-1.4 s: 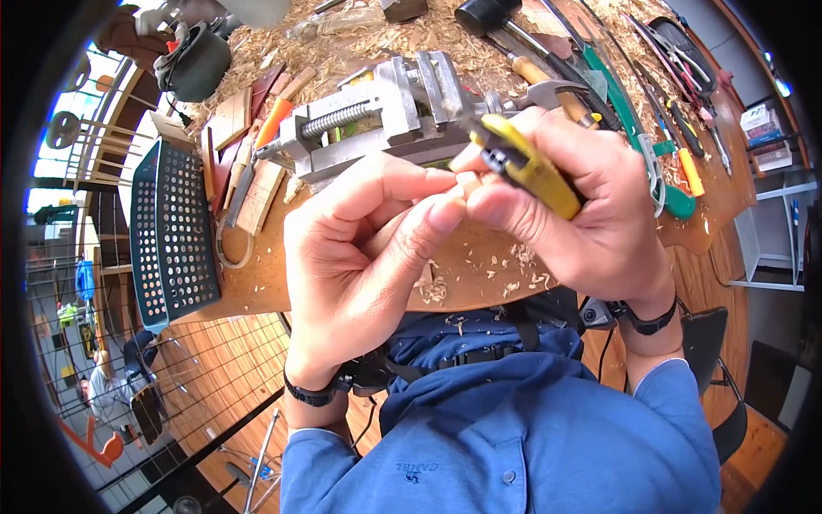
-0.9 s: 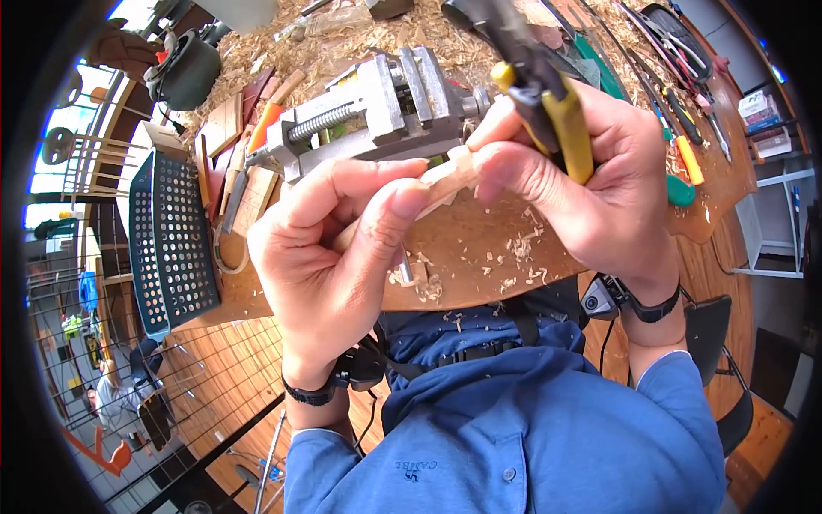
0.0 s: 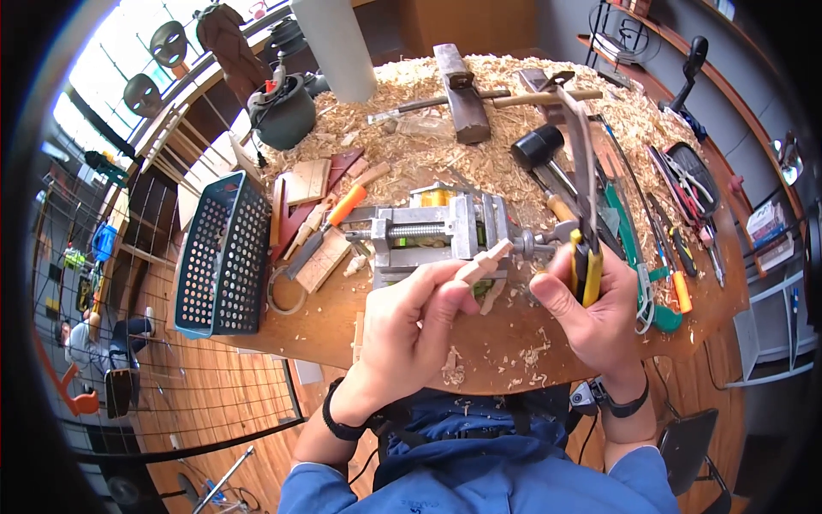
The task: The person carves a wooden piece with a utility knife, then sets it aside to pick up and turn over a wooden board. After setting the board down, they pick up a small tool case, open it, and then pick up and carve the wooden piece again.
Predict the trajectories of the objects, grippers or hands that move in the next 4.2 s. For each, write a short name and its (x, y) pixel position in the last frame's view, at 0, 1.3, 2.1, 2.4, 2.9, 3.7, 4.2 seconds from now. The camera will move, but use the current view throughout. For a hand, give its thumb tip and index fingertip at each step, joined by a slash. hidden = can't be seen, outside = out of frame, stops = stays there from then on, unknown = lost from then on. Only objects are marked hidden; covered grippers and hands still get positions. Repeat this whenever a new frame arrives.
yellow utility knife: (587, 238) (482, 306) (533, 227) (528, 244) (487, 292) (480, 313) (481, 312)
carved wooden stick: (474, 271) (454, 255) (452, 252) (443, 249) (455, 258) (461, 273) (455, 273)
left hand: (472, 292)/(477, 266) (452, 305)/(454, 242) (446, 275)/(454, 233) (438, 277)/(447, 233) (467, 314)/(461, 241) (472, 324)/(467, 253) (474, 322)/(476, 274)
right hand: (532, 279)/(557, 286) (498, 338)/(505, 269) (548, 264)/(557, 212) (532, 283)/(552, 217) (501, 327)/(505, 249) (492, 346)/(494, 269) (492, 347)/(496, 267)

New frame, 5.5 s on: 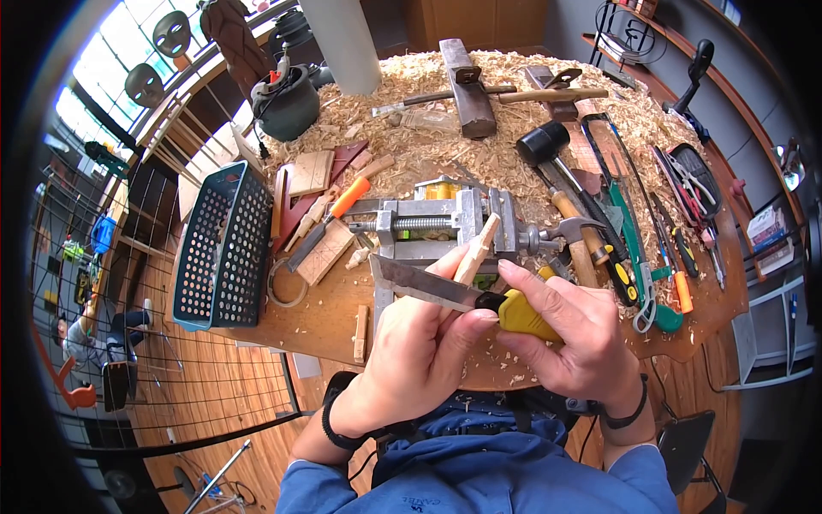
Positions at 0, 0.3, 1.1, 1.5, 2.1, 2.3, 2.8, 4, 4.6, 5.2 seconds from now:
left hand: (486, 316)/(473, 267) (487, 315)/(476, 269) (480, 311)/(477, 248) (479, 312)/(472, 244) (483, 312)/(475, 255) (483, 313)/(479, 258) (483, 314)/(481, 252) (486, 301)/(475, 313) (488, 303)/(476, 242) (488, 307)/(470, 246)

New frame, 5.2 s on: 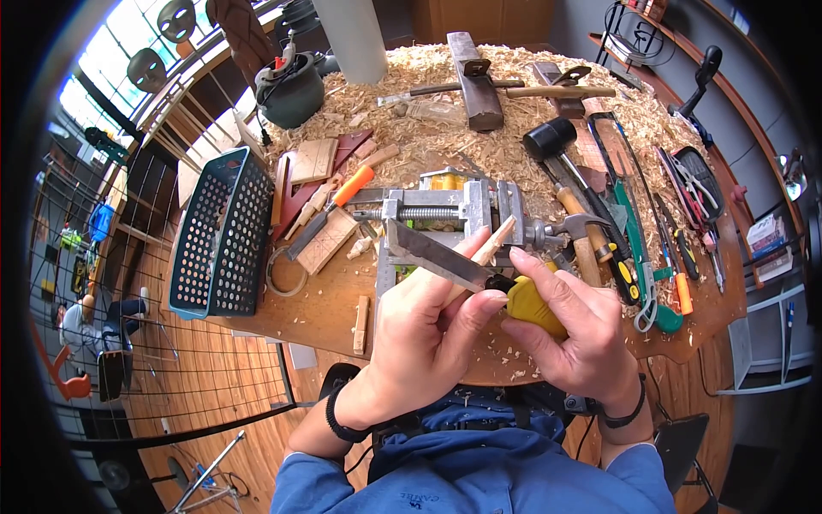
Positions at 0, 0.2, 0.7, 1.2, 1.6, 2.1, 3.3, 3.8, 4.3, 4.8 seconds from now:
left hand: (496, 300)/(480, 237) (498, 301)/(486, 242) (496, 300)/(486, 244) (492, 300)/(485, 248) (493, 297)/(483, 239) (494, 299)/(486, 245) (497, 301)/(486, 245) (495, 298)/(480, 258) (496, 298)/(484, 250) (497, 300)/(491, 250)

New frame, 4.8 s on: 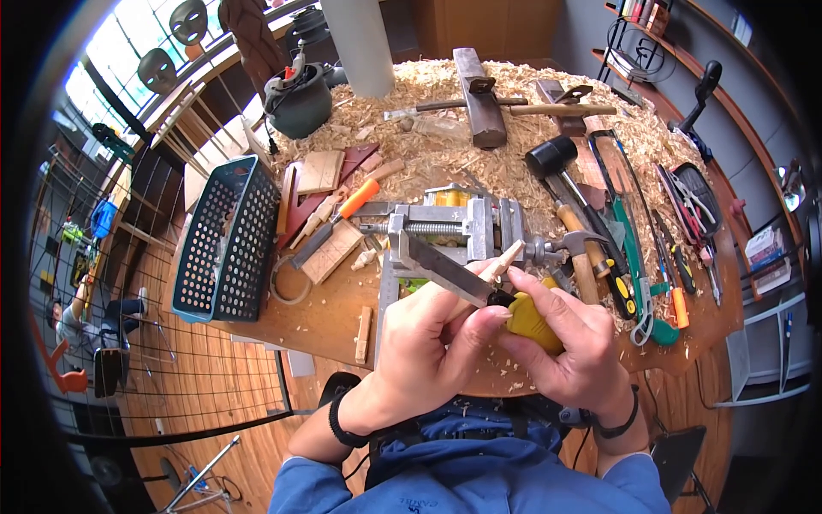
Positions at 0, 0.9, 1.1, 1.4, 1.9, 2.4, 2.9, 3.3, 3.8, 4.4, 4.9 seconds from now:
yellow utility knife: (501, 299) (502, 298) (504, 298) (503, 300) (505, 300) (530, 272) (524, 286) (522, 291) (520, 287) (518, 287) (522, 293)
carved wooden stick: (488, 275) (487, 278) (487, 276) (491, 276) (490, 273) (478, 276) (479, 279) (471, 276) (469, 276) (482, 266) (468, 275)
left hand: (498, 313)/(493, 266) (499, 314)/(491, 277) (499, 311)/(488, 265) (498, 313)/(485, 254) (491, 313)/(487, 260) (480, 296)/(488, 265) (478, 302)/(490, 262) (472, 297)/(479, 257) (470, 299)/(470, 264) (462, 290)/(467, 254) (474, 292)/(474, 269)
right hand: (502, 341)/(519, 266) (503, 339)/(520, 266) (505, 339)/(522, 264) (503, 344)/(520, 268) (504, 342)/(523, 270) (547, 301)/(533, 271) (530, 316)/(527, 280) (529, 314)/(527, 274) (522, 314)/(526, 272) (535, 314)/(513, 290) (526, 317)/(526, 272)

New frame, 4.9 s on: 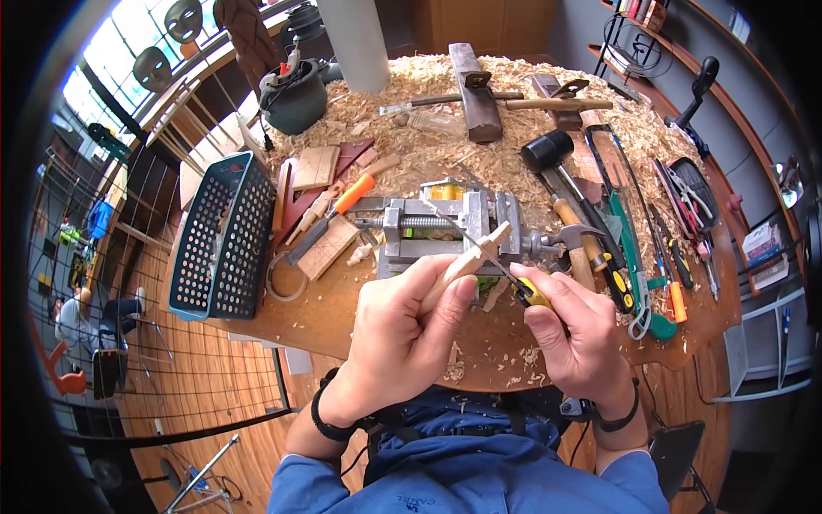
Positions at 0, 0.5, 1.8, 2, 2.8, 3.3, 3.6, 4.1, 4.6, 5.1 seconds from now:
yellow utility knife: (519, 285) (514, 282) (540, 260) (537, 265) (500, 288) (510, 275) (531, 281) (510, 285) (501, 286) (498, 285)
left hand: (470, 284)/(470, 262) (472, 286)/(471, 262) (465, 282)/(468, 261) (466, 285)/(468, 261) (460, 285)/(456, 266) (470, 286)/(465, 265) (469, 283)/(478, 270) (455, 276)/(480, 265) (442, 279)/(480, 264) (453, 279)/(477, 260)
right hand: (523, 310)/(522, 264) (520, 310)/(515, 275) (528, 301)/(558, 231) (529, 303)/(548, 237) (504, 325)/(521, 255) (511, 312)/(533, 244) (524, 310)/(532, 252) (510, 323)/(526, 255) stops

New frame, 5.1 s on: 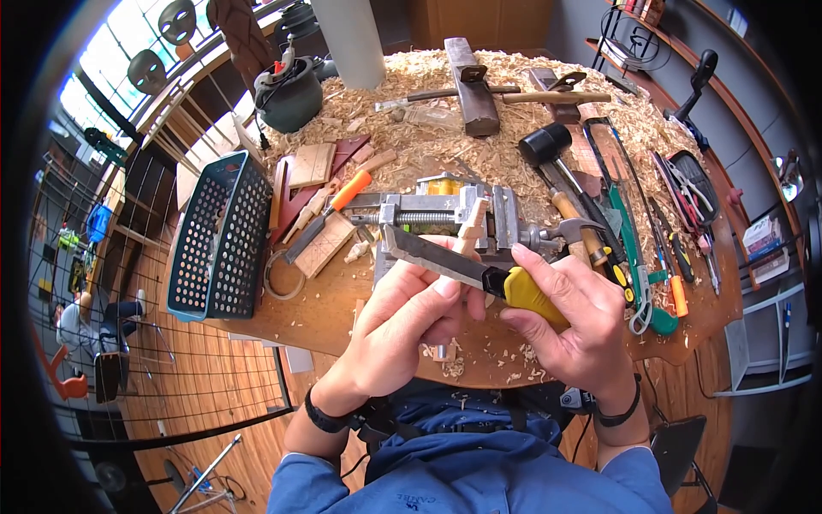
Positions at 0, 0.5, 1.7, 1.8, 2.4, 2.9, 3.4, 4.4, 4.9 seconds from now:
yellow utility knife: (496, 281) (490, 286) (504, 267) (501, 269) (474, 266) (469, 272) (482, 260) (475, 274) (475, 272)
carved wooden stick: (464, 248) (461, 254) (462, 265) (460, 266) (429, 263) (420, 254) (446, 260) (448, 259) (449, 250)
left hand: (450, 275)/(473, 256) (468, 289)/(476, 240) (488, 305)/(479, 238) (487, 306)/(477, 241) (458, 297)/(452, 235) (452, 289)/(445, 229) (464, 278)/(470, 229) (465, 279)/(467, 254) (463, 278)/(461, 243)
right hand: (505, 320)/(519, 248) (503, 320)/(515, 253) (512, 303)/(527, 236) (511, 306)/(525, 238) (506, 304)/(505, 233) (512, 300)/(510, 227) (523, 307)/(525, 244) (515, 320)/(514, 255) (516, 319)/(515, 255)

